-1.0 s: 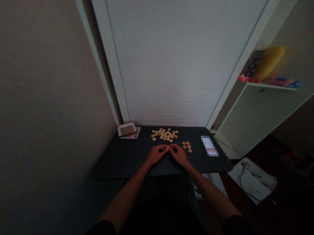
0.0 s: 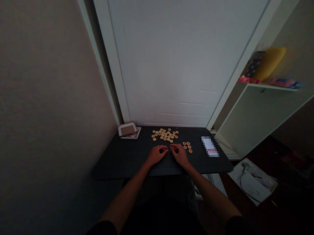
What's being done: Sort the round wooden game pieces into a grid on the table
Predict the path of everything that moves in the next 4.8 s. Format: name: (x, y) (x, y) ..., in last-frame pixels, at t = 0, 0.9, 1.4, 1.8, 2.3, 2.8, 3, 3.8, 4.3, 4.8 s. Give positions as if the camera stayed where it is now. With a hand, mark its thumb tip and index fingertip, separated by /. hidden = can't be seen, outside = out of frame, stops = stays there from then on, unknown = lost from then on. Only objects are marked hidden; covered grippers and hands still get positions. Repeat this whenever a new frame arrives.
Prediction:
round wooden game piece: (172, 148) (181, 156) (184, 154) (186, 152) stops
round wooden game piece: (176, 136) (176, 136) (176, 136) (176, 136) (176, 136) (176, 136) (176, 136) (176, 137) (176, 138) (171, 150)
right hand: (173, 149)/(171, 146) (181, 157)/(180, 155) (186, 157)/(184, 156) (188, 159)/(185, 152) (187, 159)/(184, 152) (186, 152)/(185, 145) (180, 146)/(181, 137) (173, 141)/(174, 136) (176, 141)/(175, 139) (172, 154)/(171, 151)

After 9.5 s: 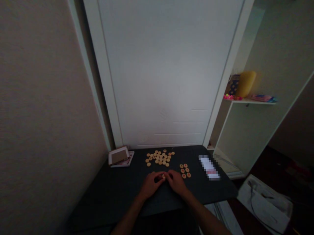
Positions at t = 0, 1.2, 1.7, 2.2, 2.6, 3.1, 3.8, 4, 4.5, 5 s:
round wooden game piece: (164, 176) (166, 177) (172, 181) (175, 176) (176, 168) (177, 166) stops
right hand: (166, 174)/(167, 179) (169, 177)/(165, 177) (175, 179)/(172, 179) (176, 187)/(175, 176) (177, 180)/(177, 169) (177, 179)/(179, 167) (176, 177)/(179, 167) (176, 177)/(180, 167) (175, 177)/(178, 165) (174, 157)/(170, 150)

